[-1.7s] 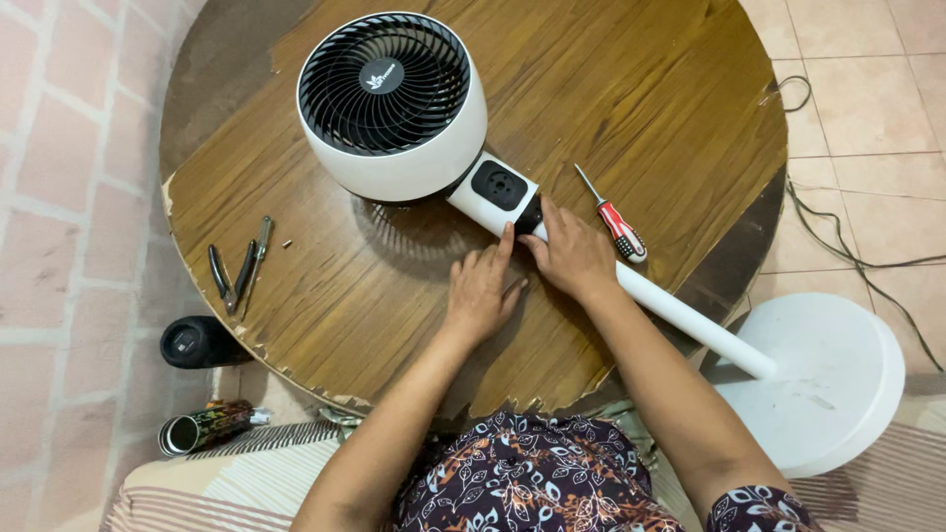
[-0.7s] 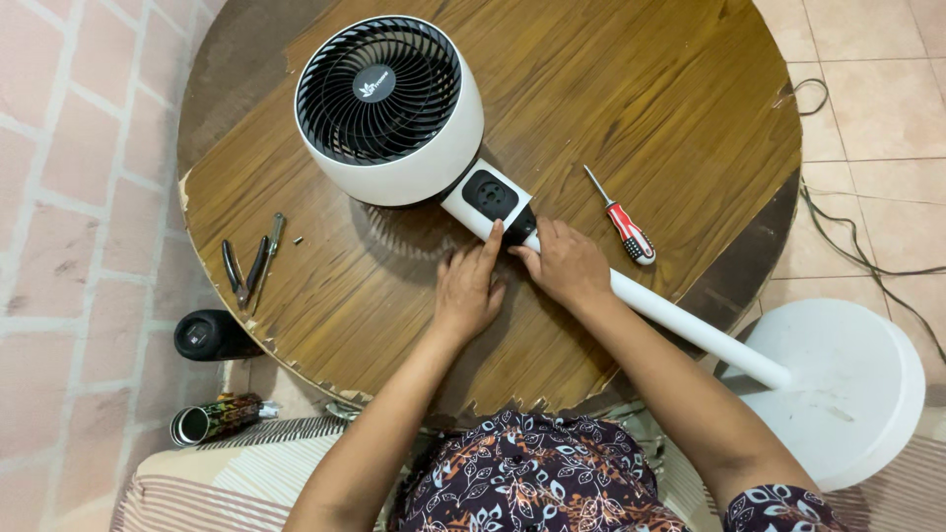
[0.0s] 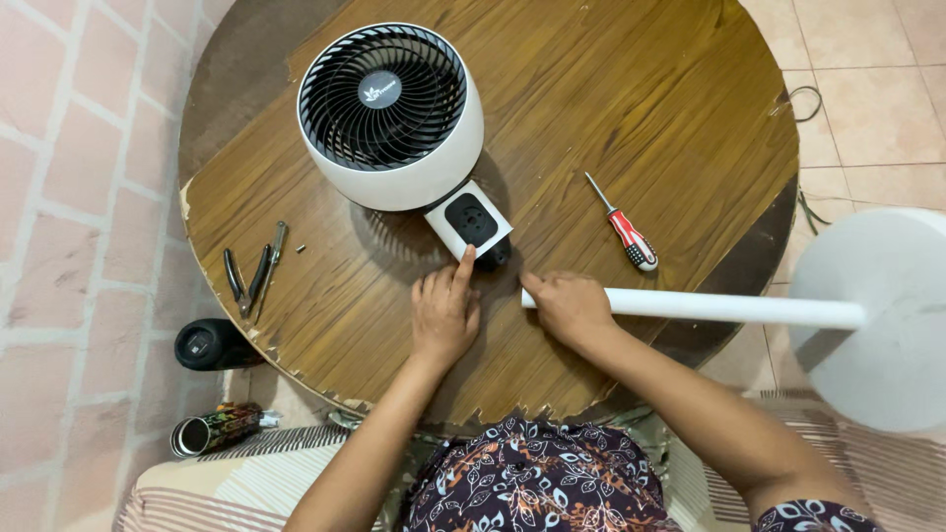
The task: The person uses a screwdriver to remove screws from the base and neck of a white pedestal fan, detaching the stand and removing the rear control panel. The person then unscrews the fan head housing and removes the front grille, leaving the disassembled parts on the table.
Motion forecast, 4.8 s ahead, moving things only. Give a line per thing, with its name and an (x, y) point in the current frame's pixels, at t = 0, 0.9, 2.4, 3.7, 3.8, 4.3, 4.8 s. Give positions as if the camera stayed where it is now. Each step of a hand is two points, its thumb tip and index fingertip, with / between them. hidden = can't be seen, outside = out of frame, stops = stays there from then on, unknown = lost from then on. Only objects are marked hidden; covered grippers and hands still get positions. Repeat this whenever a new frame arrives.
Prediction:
white fan head with black grille: (396, 126) (391, 129) (391, 129) (391, 129) (391, 129) (372, 140) (356, 175)
white fan stand with round base: (857, 315) (722, 104) (628, 103) (622, 74) stops
left hand: (473, 296)/(468, 246) (496, 272)/(504, 239) (500, 244)/(470, 180) (538, 205)/(534, 182) (535, 204)/(533, 184) (491, 241)/(489, 232) (402, 266)/(382, 254)
right hand: (541, 299)/(531, 278) (535, 316)/(518, 303) (608, 126)/(625, 92) (560, 161)/(584, 129) (560, 159)/(586, 126) (543, 204)/(564, 173) (452, 288)/(487, 216)

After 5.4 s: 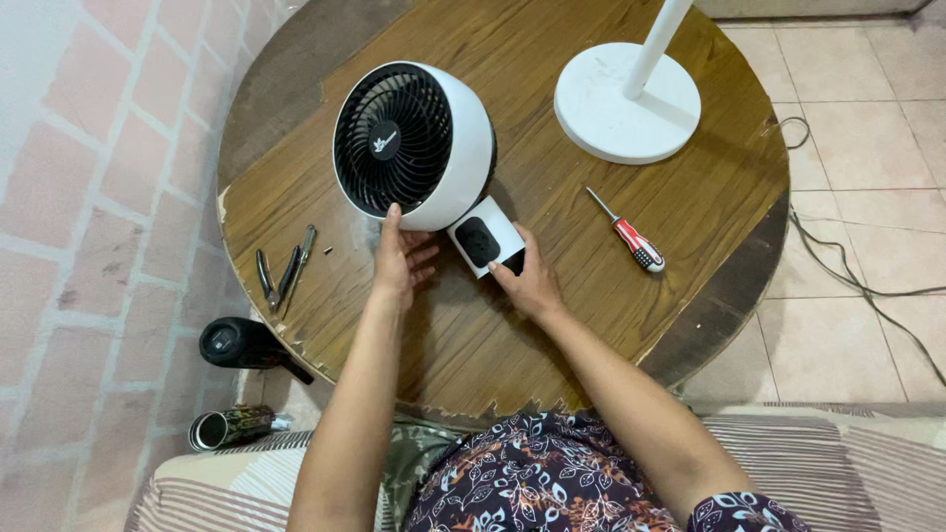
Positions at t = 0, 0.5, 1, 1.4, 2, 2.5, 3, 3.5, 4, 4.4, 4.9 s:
white fan head with black grille: (418, 155) (458, 136) (455, 124) (462, 114) (434, 113) (417, 118) (411, 114) (412, 115) (418, 116) stops
screwdriver with red and white handle: (628, 233) (628, 233) (628, 233) (628, 233) (604, 236) (526, 291) (528, 267) (529, 256) (542, 271) (551, 272) (556, 270)
left hand: (391, 210)/(421, 227) (437, 201)/(454, 216) (497, 235)/(500, 238) (493, 229)/(482, 235) (465, 229)/(479, 229) (433, 225)/(474, 225) (428, 190)/(481, 196) (430, 187)/(483, 193) (454, 196)/(495, 203) (478, 199)/(503, 206) (483, 201)/(506, 208)
right hand: (491, 266)/(519, 225) (510, 255)/(535, 228) (520, 241)/(533, 221) (513, 233)/(525, 225) (595, 254)/(606, 241) (529, 313)/(520, 295) (532, 292)/(528, 251) (528, 278)/(523, 240) (551, 276)/(524, 260) (552, 274)/(535, 260) (541, 287)/(546, 255)

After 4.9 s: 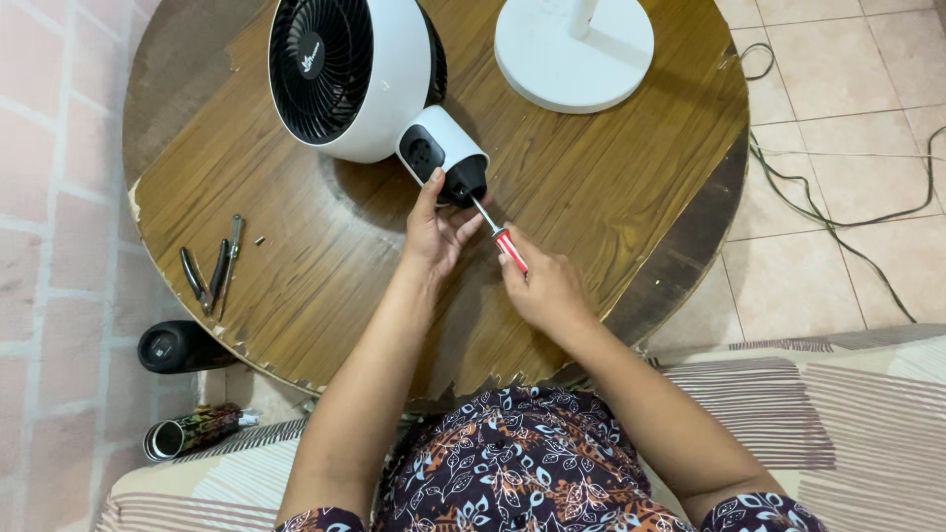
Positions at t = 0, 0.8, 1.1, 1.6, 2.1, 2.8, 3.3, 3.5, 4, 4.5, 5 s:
right hand: (504, 260)/(508, 226) (520, 254)/(517, 221) (515, 261)/(514, 225) (518, 254)/(515, 222) (534, 242)/(500, 237) (527, 244)/(510, 226) (521, 268)/(523, 226) (509, 262)/(511, 221) (518, 256)/(503, 230) (521, 243)/(506, 231) (513, 271)/(515, 233)

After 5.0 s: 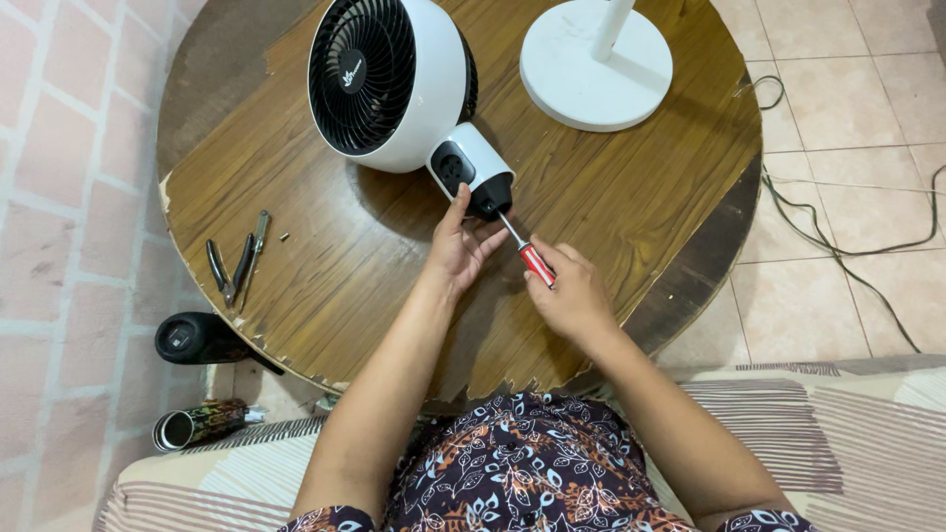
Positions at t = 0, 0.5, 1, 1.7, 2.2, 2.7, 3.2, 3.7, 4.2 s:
right hand: (534, 277)/(537, 241) (548, 256)/(525, 254) (524, 271)/(531, 238) (527, 266)/(533, 236) (534, 270)/(536, 241) (547, 255)/(522, 253) (539, 256)/(530, 242) (535, 278)/(542, 245) (538, 271)/(533, 248)

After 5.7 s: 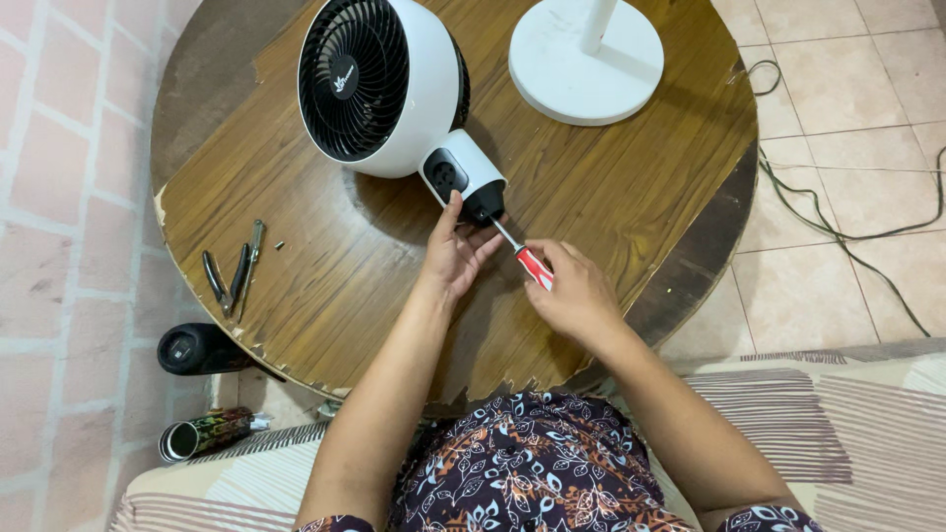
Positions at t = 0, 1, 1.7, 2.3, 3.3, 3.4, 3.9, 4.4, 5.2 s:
right hand: (534, 283)/(534, 247) (520, 271)/(531, 238) (521, 275)/(533, 237) (533, 278)/(542, 240) (539, 257)/(529, 252) (534, 267)/(532, 245) (540, 257)/(532, 246) (530, 271)/(542, 236) (540, 279)/(547, 253)

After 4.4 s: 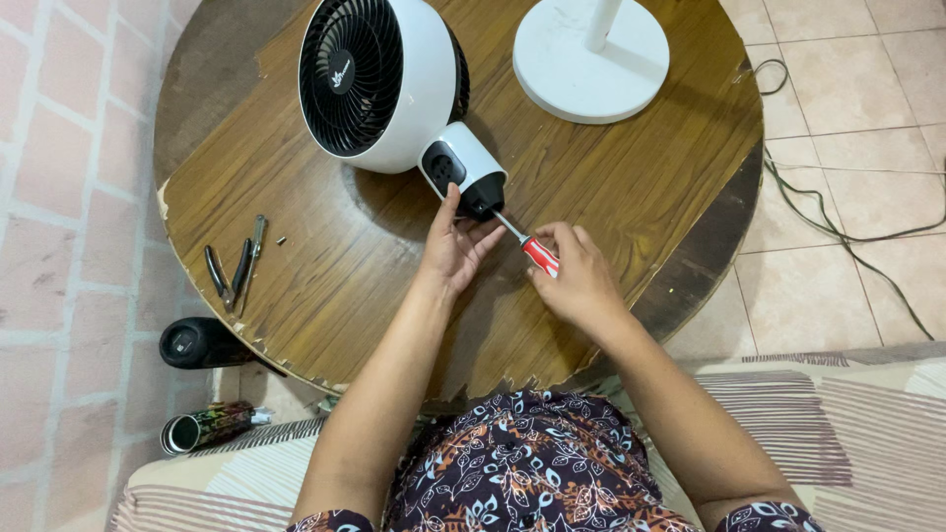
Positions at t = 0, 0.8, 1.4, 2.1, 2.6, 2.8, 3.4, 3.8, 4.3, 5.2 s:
screwdriver with red and white handle: (537, 253) (544, 258) (531, 266) (530, 267) (522, 262) (514, 266) (533, 265) (510, 253) stops
left hand: (448, 188)/(482, 196) (440, 188)/(478, 196) (412, 193)/(454, 198) (396, 189)/(448, 190) (401, 189)/(451, 188) (399, 187)/(450, 185) (400, 182)/(449, 190) (408, 182)/(456, 191) stops
right hand: (530, 268)/(543, 233) (541, 276)/(548, 250) (538, 282)/(533, 257) (534, 284)/(527, 252) (521, 279)/(519, 246) (517, 282)/(512, 250) (535, 282)/(531, 249) (510, 270)/(512, 235) (502, 264)/(506, 228) (503, 264)/(506, 226)

